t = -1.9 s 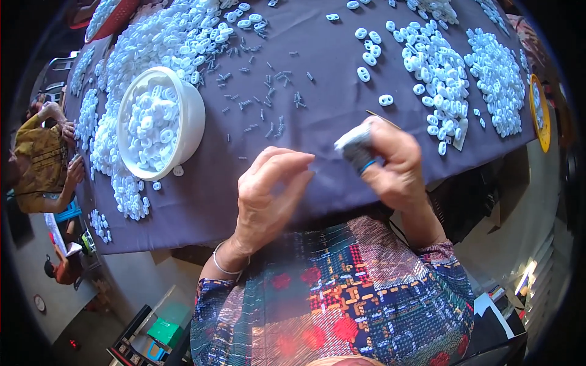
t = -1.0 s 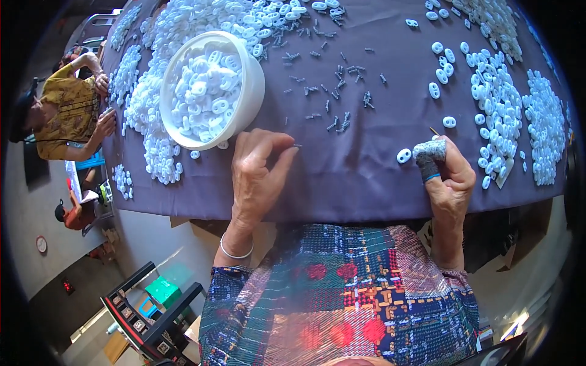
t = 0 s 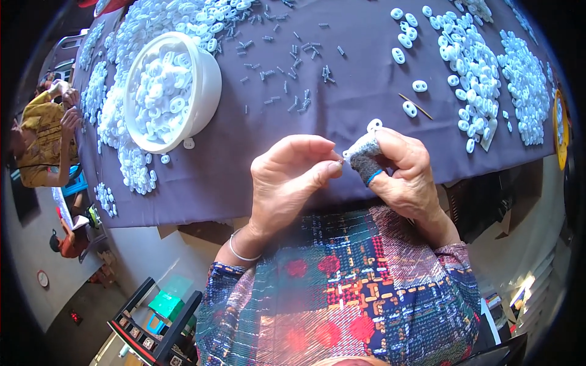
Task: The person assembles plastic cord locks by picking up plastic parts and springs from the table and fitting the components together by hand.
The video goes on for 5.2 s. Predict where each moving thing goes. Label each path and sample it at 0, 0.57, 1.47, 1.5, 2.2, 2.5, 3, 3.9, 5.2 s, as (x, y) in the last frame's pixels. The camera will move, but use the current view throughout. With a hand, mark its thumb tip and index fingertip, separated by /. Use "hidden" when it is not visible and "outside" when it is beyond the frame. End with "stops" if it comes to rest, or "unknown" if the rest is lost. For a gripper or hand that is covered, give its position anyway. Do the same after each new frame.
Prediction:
white plastic cord lock plunger: (347, 156) (341, 159) (339, 150) (340, 150) (331, 146) (332, 148) (330, 147) (404, 123) (400, 128)
white oval two-hole cord lock shell: (375, 125) (375, 125) (375, 125) (375, 125) (375, 125) (375, 125) (375, 125) (377, 127) (333, 139)
small metal coil spring: (337, 155) (334, 156) (332, 155) (332, 155) (327, 146) (325, 152) (327, 148) (397, 118) (395, 124)
left hand: (335, 165)/(328, 144) (333, 168)/(326, 146) (315, 155)/(312, 145) (322, 157)/(317, 149) (328, 147)/(322, 152) (320, 149)/(320, 156) (327, 147)/(321, 155) (366, 136)/(362, 120) (316, 146)/(318, 137)
right hand: (366, 168)/(359, 155) (360, 171)/(354, 158) (354, 160)/(347, 153) (358, 163)/(348, 153) (345, 153)/(341, 149) (350, 157)/(339, 154) (349, 155)/(338, 153) (420, 128)/(406, 117) (418, 130)/(406, 123)

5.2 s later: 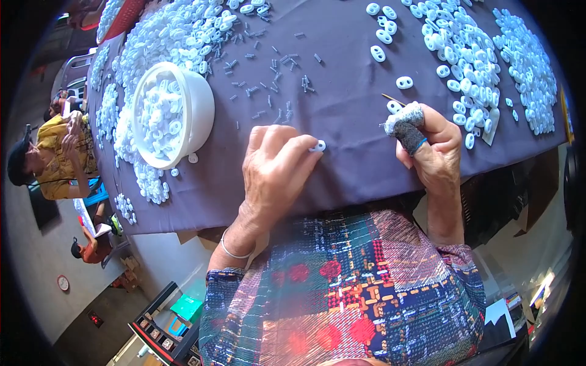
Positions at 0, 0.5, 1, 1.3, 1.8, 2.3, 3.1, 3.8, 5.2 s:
white plastic cord lock plunger: (388, 128) (387, 126) (385, 128) (359, 152) (327, 166) (328, 164) (320, 164) (316, 167) (312, 161)
white oval two-hole cord lock shell: (318, 145) (322, 165) (321, 163) (303, 165) (305, 175) (308, 171) (308, 167) (304, 170) (300, 165)
small metal coil spring: (382, 124) (381, 123) (377, 126) (350, 154) (320, 170) (321, 168) hidden hidden hidden
left hand: (309, 153)/(307, 144) (310, 170)/(305, 162) (315, 174)/(317, 162) (301, 165)/(301, 155) (302, 172)/(304, 166) (304, 169)/(306, 165) (306, 169)/(306, 160) (305, 172)/(306, 166) (301, 168)/(305, 163)
right hand: (405, 128)/(395, 122) (400, 135)/(393, 118) (394, 134)/(389, 122) (368, 156)/(365, 151) (347, 174)/(336, 165) (347, 174)/(338, 165) (334, 172)/(329, 167) (332, 172)/(326, 169) (327, 165)/(320, 164)

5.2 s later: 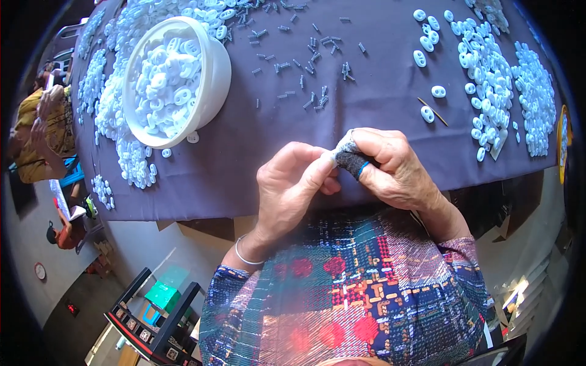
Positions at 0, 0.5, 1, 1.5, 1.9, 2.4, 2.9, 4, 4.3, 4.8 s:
white plastic cord lock plunger: (336, 155) (338, 153) (340, 157) (336, 167) (335, 171) (334, 172) (333, 172) (332, 159) (338, 162) hidden
white oval two-hole cord lock shell: (331, 158) (335, 156) (338, 159) (334, 167) (334, 172) (333, 173) (332, 173) (332, 160) (337, 163) hidden
left hand: (326, 161)/(329, 155) (323, 157)/(330, 152) (328, 161)/(334, 157) (327, 167)/(331, 165) (327, 171)/(331, 167) (326, 168)/(328, 166) (327, 171)/(328, 169) (322, 162)/(328, 161) (330, 164)/(335, 163) (137, 88)/(123, 85)
right hand: (351, 160)/(345, 159) (342, 174)/(344, 140) (348, 177)/(347, 151) (339, 183)/(343, 161) (332, 187)/(347, 170) (336, 178)/(344, 167) (338, 183)/(344, 168) (337, 175)/(334, 145) (341, 179)/(343, 165) (375, 152)/(376, 127)

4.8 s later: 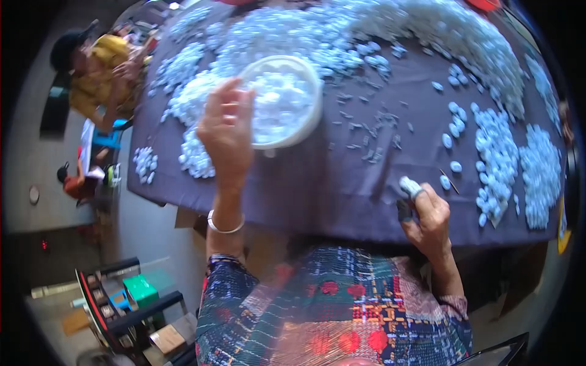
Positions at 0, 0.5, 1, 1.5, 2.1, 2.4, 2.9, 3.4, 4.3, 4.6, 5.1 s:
white oval two-hole cord lock shell: (445, 182) (445, 182) (405, 187) (358, 192) (341, 186) stops
small metal coil spring: hidden hidden hidden (343, 147) (350, 147) (359, 175) (369, 218) (363, 218) hidden hidden hidden
left hand: (248, 96)/(237, 88) (409, 171)/(414, 166) (431, 183)/(434, 174) (350, 192)/(348, 187) (341, 154)/(339, 148) (352, 175)/(348, 170) (366, 220)/(361, 213) (355, 218)/(350, 208) (391, 159)/(392, 148) (426, 122)/(425, 115) (444, 122)/(443, 114)
right hand: (400, 205)/(405, 185) (389, 231)/(395, 213) (385, 236)/(391, 222) (391, 225)/(395, 211) (396, 223)/(397, 207) (395, 210)/(399, 192) (377, 230)/(376, 213) (375, 229)/(376, 212) (406, 208)/(409, 193) (404, 207)/(406, 191) (402, 212)/(405, 192)

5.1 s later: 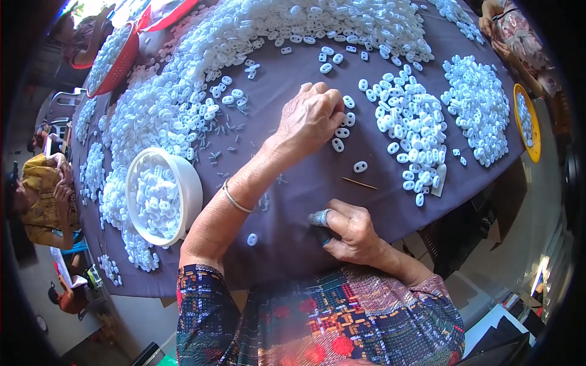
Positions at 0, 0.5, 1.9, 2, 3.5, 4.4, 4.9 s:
white plastic cord lock plunger: hidden hidden (278, 243) (279, 244) (318, 230) (301, 243) (297, 238)
small metal coil spring: hidden hidden (301, 230) (301, 230) (295, 229) (295, 241) (294, 237)
left hand: (339, 118)/(335, 110) (346, 129)/(339, 119) (276, 244)/(272, 238) (276, 244)/(272, 238) (293, 234)/(290, 229) (292, 248)/(284, 232) (293, 243)/(285, 233)
right hand: (325, 235)/(316, 219) (322, 233)/(320, 224) (323, 231)/(310, 218) (322, 231)/(311, 218) (333, 236)/(325, 227) (318, 246)/(310, 238) (313, 241)/(309, 235)

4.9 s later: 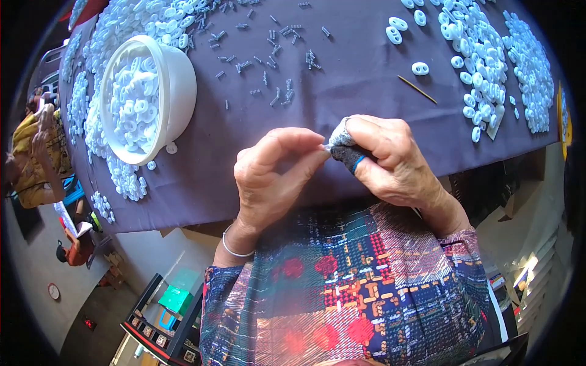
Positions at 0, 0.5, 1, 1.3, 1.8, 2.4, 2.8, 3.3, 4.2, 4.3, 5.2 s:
white oval two-hole cord lock shell: hidden hidden hidden hidden (254, 157) (254, 157) (254, 157) (254, 157) (254, 157) (254, 157) (278, 149)
white plastic cord lock plunger: (329, 147) (333, 143) (341, 141) (338, 139) (332, 133) (334, 134) (335, 132) (335, 131) (342, 129) (339, 131) (341, 136)
small metal coil spring: (325, 145) (328, 141) (330, 142) (332, 140) (327, 133) (329, 133) (325, 133) (328, 132) (333, 128) (331, 130) (330, 135)
left hand: (321, 155)/(312, 139) (324, 150)/(315, 132) (310, 140)/(305, 126) (330, 140)/(320, 138) (327, 135)/(321, 136) (330, 135)/(322, 138) (320, 132)/(320, 136) (326, 133)/(320, 134) (229, 153)/(218, 147) (241, 156)/(229, 150) (271, 148)/(269, 136)
right hand: (351, 155)/(347, 145) (353, 154)/(345, 144) (349, 147)/(348, 147) (355, 149)/(346, 146) (352, 142)/(342, 140) (350, 140)/(343, 140) (346, 135)/(340, 136) (346, 137)/(342, 137) (353, 129)/(351, 133) (351, 131)/(349, 135) (349, 137)/(344, 137)

